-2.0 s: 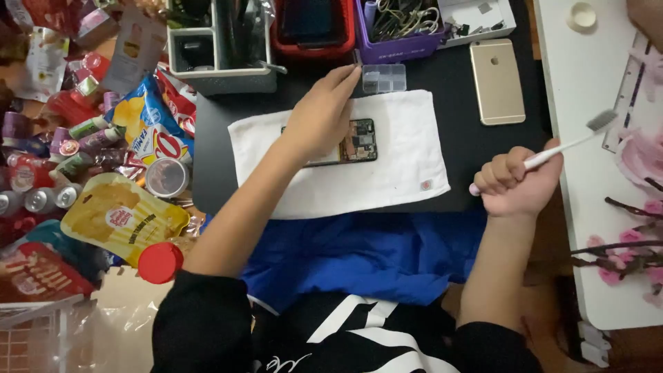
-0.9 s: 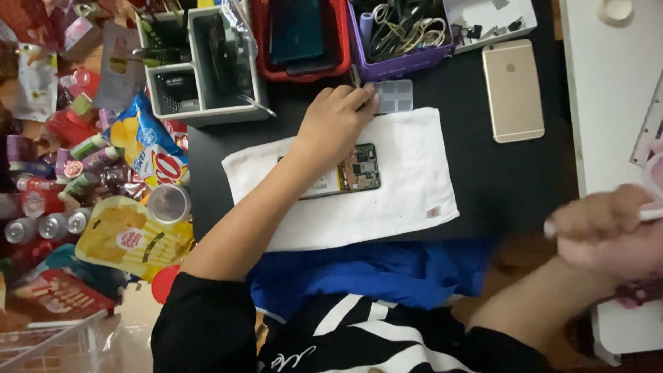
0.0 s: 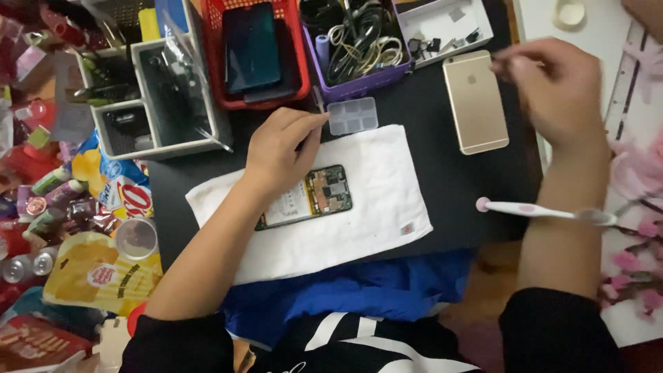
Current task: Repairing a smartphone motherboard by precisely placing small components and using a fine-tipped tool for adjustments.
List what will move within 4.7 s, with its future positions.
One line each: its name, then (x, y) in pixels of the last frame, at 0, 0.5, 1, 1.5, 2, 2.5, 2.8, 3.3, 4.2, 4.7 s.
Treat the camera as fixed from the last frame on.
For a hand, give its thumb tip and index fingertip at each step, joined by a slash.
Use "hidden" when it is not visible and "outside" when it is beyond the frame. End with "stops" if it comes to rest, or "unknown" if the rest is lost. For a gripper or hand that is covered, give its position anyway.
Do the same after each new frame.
right hand: (517, 66)/(499, 59) (411, 37)/(418, 34) (433, 41)/(433, 43) (453, 13)/outside outside (480, 31)/(475, 29) (484, 29)/(473, 27) outside (447, 2)/outside outside/(434, 21)

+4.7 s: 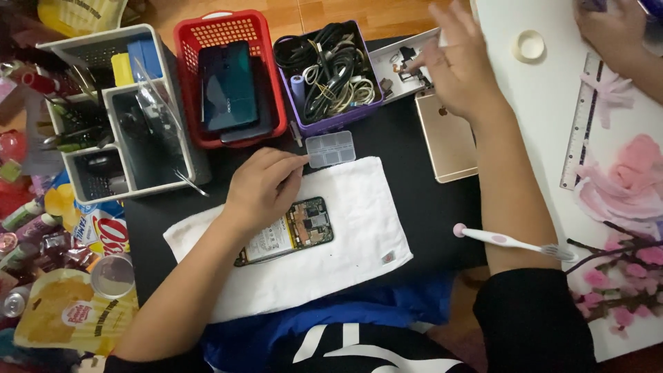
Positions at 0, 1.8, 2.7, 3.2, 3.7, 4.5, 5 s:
left hand: (299, 169)/(308, 158) (283, 176)/(293, 169) (285, 179)/(292, 170) (289, 175)/(297, 164) stops

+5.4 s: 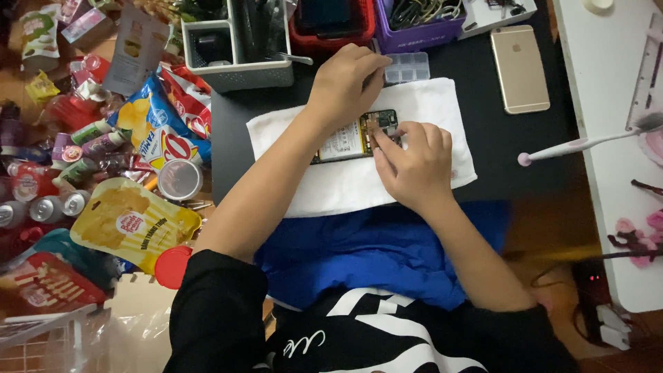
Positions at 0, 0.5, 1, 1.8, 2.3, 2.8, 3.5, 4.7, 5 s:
left hand: (379, 68)/(388, 60) (380, 69)/(388, 61) (395, 105)/(396, 81) (388, 133)/(387, 93) (390, 131)/(387, 93) (391, 134)/(388, 92) (379, 139)/(386, 93) (380, 160)/(381, 140) (382, 158)/(383, 138)
right hand: (379, 148)/(375, 131) (385, 151)/(379, 142) (387, 151)/(382, 147) (392, 149)/(385, 144) (387, 148)/(379, 144) (413, 133)/(398, 137) (413, 134)/(398, 138) (421, 128)/(404, 131) (435, 121)/(419, 119)

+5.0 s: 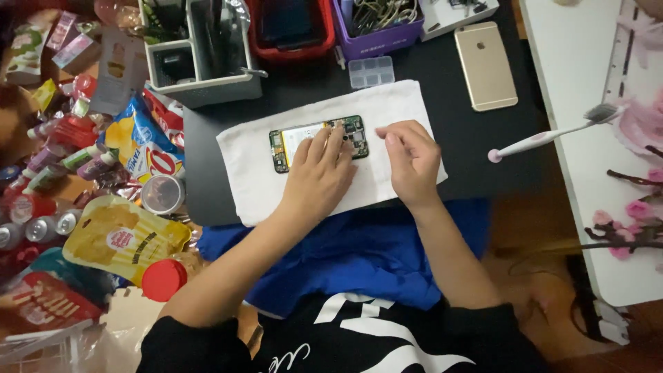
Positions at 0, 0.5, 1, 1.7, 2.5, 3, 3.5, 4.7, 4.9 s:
tiny dark and silver phone component: hidden hidden hidden (424, 12) (373, 103) (351, 135) (360, 129) (358, 141) (358, 138)
right hand: (393, 128)/(379, 127) (451, 9)/(454, 12) (430, 29)/(446, 19) outside (373, 103)/(376, 97) (359, 133)/(352, 137) (366, 132)/(361, 131) (375, 139)/(360, 143) (379, 131)/(360, 138)

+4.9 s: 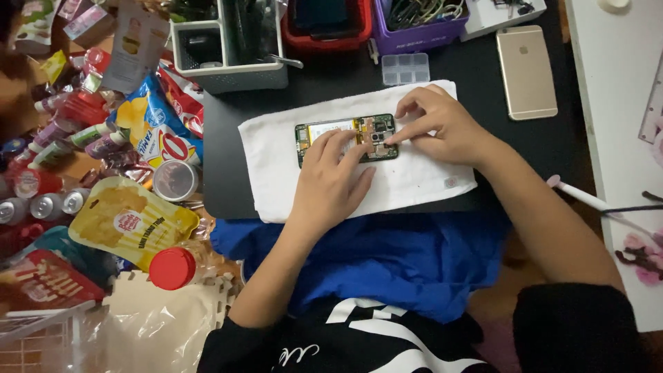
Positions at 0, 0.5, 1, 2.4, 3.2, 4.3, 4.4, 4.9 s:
left hand: (370, 168)/(368, 148) (371, 168)/(366, 148) (370, 168)/(366, 148) (370, 168)/(366, 148) (371, 168)/(366, 147) (369, 168)/(367, 147) (370, 168)/(366, 147) (378, 176)/(381, 153)
right hand: (410, 134)/(390, 139) (400, 139)/(397, 129) (398, 143)/(395, 136) (400, 134)/(396, 127) (399, 130)/(395, 126) (392, 139)/(394, 127) (391, 140)/(392, 129) (389, 141)/(390, 124)

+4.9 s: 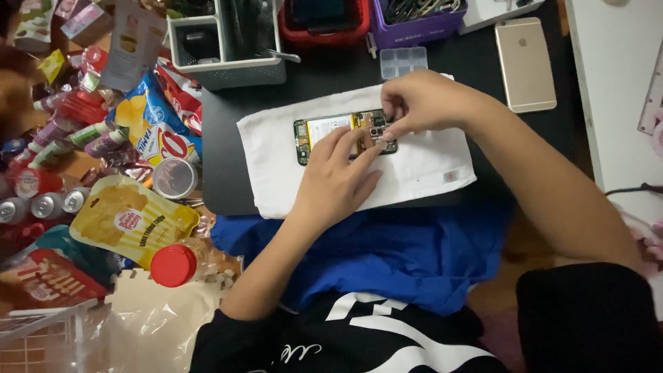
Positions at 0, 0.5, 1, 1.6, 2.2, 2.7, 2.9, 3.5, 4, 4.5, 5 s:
left hand: (378, 170)/(380, 146) (389, 172)/(387, 141) (398, 160)/(384, 142) (391, 160)/(389, 140) (384, 155)/(381, 138) stops
right hand: (388, 135)/(390, 118) (389, 110)/(395, 108) (393, 93)/(397, 107) outside outside outside outside outside outside outside outside

